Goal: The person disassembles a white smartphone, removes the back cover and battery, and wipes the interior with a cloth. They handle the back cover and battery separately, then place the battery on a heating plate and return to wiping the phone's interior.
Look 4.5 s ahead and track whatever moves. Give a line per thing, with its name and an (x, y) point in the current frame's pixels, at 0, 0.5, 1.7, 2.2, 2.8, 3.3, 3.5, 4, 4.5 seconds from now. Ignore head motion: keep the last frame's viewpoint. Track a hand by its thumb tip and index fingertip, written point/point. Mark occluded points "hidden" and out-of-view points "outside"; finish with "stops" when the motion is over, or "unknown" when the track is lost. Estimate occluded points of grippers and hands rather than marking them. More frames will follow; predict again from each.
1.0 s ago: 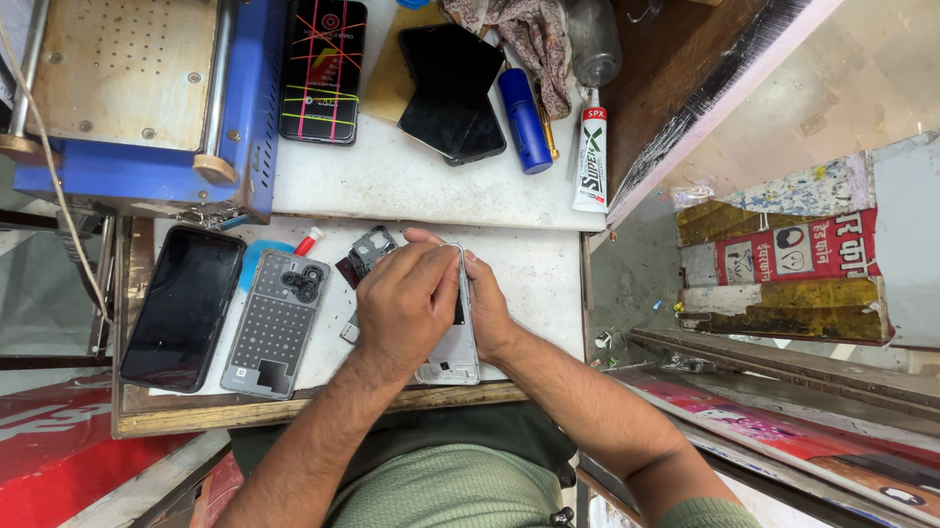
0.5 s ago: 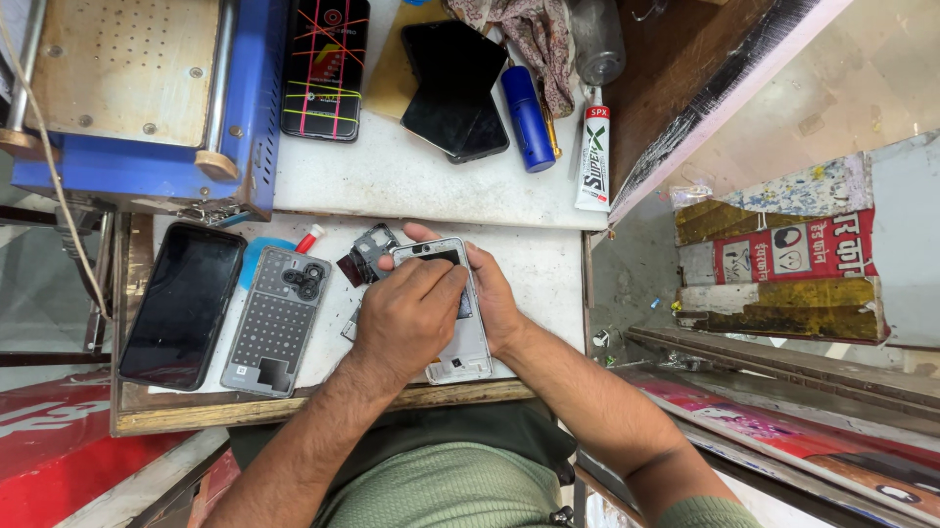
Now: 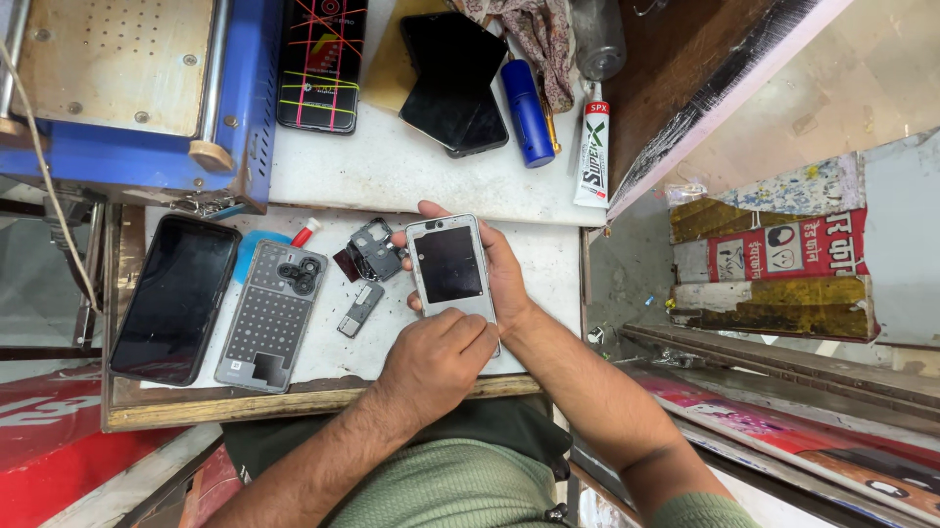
white smartphone frame with black panel: (454, 286) (447, 282) (415, 283) (411, 283) stops
left hand: (482, 347)/(489, 329) (463, 312)/(470, 303) (412, 311)/(402, 302) (408, 318)/(399, 309) stops
right hand: (476, 218)/(420, 205) (457, 223)/(404, 215) (452, 236)/(429, 230) (448, 242)/(439, 237) (448, 254)/(442, 235) (442, 248)/(431, 234) (433, 273)/(431, 231) (435, 256)/(418, 249) (433, 264)/(417, 255)

